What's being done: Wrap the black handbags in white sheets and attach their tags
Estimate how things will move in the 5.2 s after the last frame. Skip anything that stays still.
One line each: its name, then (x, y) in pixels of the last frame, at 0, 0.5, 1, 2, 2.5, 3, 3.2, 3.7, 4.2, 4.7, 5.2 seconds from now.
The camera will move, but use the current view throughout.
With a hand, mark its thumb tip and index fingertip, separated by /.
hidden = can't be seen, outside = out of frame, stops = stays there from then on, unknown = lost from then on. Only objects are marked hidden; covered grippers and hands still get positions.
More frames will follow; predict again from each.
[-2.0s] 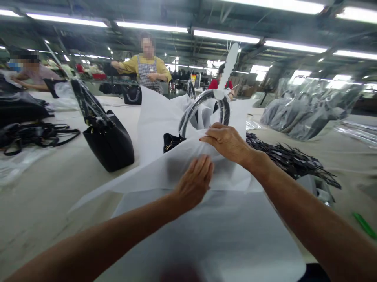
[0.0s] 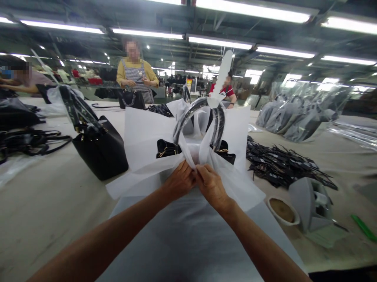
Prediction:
black handbag: (196, 157) (196, 158) (195, 158) (191, 164) (189, 159) (187, 159) (186, 159) (194, 161) stops
piece of clear tape: hidden hidden hidden hidden hidden (339, 216) (351, 246) (336, 251) (198, 169) (201, 169) (195, 168)
left hand: (198, 179)/(197, 170) (193, 173)/(196, 169) (195, 175)/(200, 170) (192, 181)/(200, 174) (194, 178)/(211, 175) (192, 176)/(201, 172) (192, 177)/(201, 172) (194, 180)/(201, 172) (194, 182)/(200, 174) (193, 179)/(199, 168) (193, 183)/(199, 174)
right hand: (195, 170)/(192, 170) (196, 175)/(190, 176) (208, 169)/(198, 161) (239, 195)/(234, 186) unknown

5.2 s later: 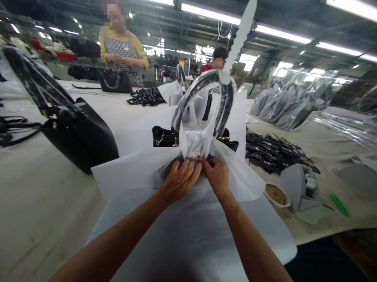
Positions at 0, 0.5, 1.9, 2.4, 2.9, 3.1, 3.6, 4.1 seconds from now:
piece of clear tape: hidden hidden (317, 194) (321, 222) (309, 221) (237, 201) (193, 160) (195, 160)
left hand: (194, 174)/(200, 164) (196, 165)/(198, 151) (191, 170)/(194, 167) (191, 171)/(193, 168) (187, 174)/(191, 167) (186, 176)/(192, 167) (186, 177)/(190, 167) (189, 172)/(193, 158)
right hand: (200, 155)/(204, 168) (201, 160)/(203, 167) (334, 186)/(328, 188) (327, 222)/(322, 224) (297, 218)/(299, 220) (240, 198)/(240, 199) (191, 163)/(192, 172) (191, 166)/(191, 173)

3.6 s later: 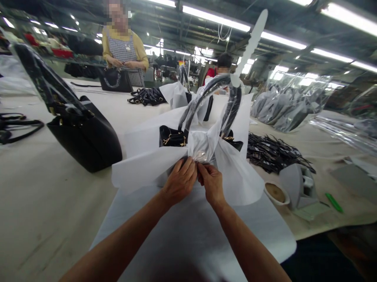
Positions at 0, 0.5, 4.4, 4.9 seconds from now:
black handbag: (199, 149) (200, 149) (171, 142) (170, 122)
white wrapping sheet: (199, 158) (201, 158) (189, 149) (184, 127)
left hand: (194, 176)/(197, 166) (196, 170)/(199, 157) (166, 172)/(158, 172) (177, 142)/(176, 149)
right hand: (198, 162)/(198, 171) (198, 165)/(198, 172) (186, 175)/(181, 168) (185, 174)/(181, 173)

